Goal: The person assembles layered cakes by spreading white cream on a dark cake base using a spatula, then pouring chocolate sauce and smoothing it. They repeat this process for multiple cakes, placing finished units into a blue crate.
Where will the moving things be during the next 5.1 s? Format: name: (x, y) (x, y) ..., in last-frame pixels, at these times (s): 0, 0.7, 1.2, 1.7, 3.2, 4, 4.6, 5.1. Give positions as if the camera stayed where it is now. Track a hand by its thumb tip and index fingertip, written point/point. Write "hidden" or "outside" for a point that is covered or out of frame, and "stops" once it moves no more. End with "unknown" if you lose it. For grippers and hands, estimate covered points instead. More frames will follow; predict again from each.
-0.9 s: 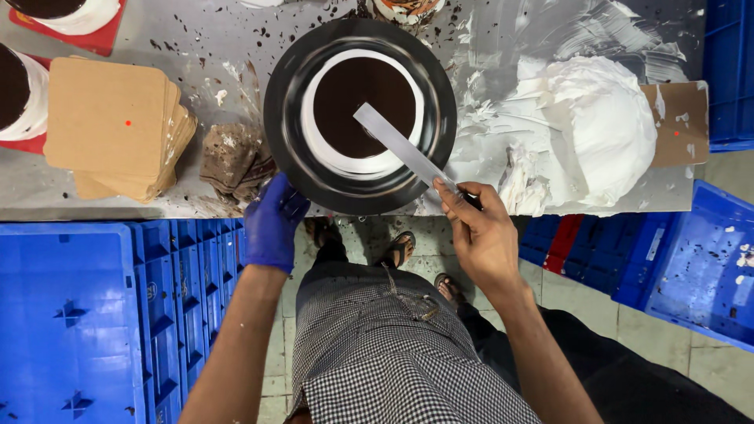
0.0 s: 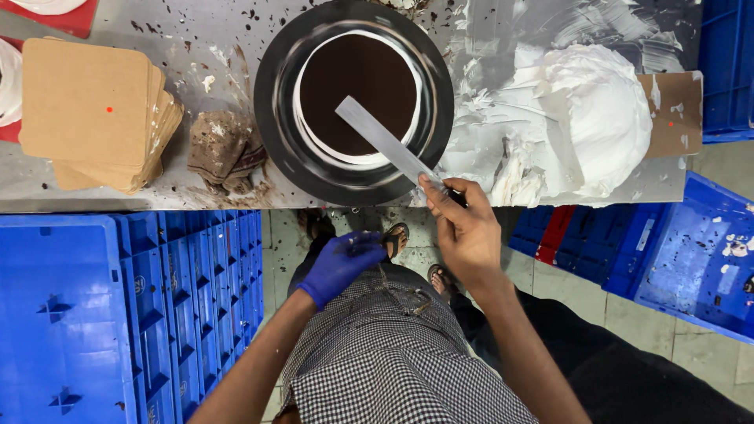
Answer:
metal spatula with black handle: (398, 153) outside (607, 113) (476, 138) (410, 173) (414, 175) (420, 178) (428, 185)
chocolate-topped white cream cake: (357, 100) (373, 114) (369, 100) (368, 101) (380, 99) stops
left hand: (377, 253)/(378, 238) (330, 230)/(330, 215) (422, 182)/(423, 173) (239, 161)/(278, 149) (299, 175)/(344, 168) (305, 181)/(351, 176) (308, 184)/(352, 180) (309, 189)/(356, 187)
right hand: (442, 208)/(425, 179) (484, 27)/outside (587, 160)/(600, 133) (491, 177)/(486, 150) (430, 196)/(410, 174) (435, 197)/(414, 176) (441, 198)/(423, 178) (450, 203)/(434, 184)

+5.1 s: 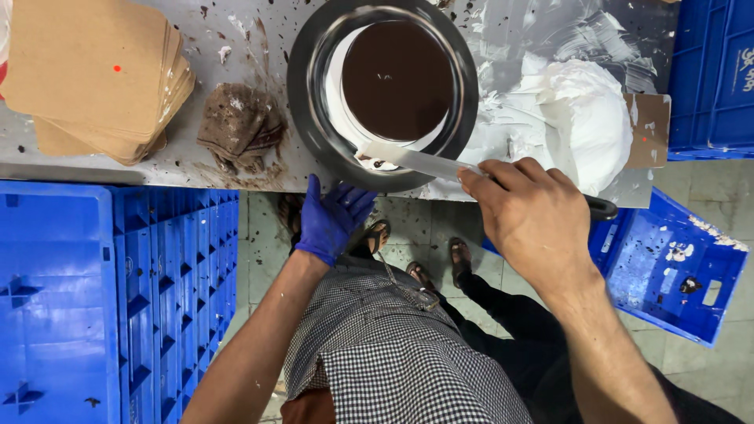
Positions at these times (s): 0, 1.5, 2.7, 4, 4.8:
metal spatula with black handle: (462, 173) (484, 204) (302, 236) (277, 205) outside
chocolate-topped white cream cake: (392, 87) (397, 89) (224, 181) outside outside
red cake board with brown underside: (86, 61) (79, 59) (211, 213) (24, 254) outside
left hand: (313, 176)/(358, 178) (109, 116)/(107, 91) (137, 205)/(193, 173) outside outside
right hand: (483, 192)/(468, 173) (483, 239)/(490, 218) (317, 253)/(313, 236) (324, 209)/(310, 211) outside

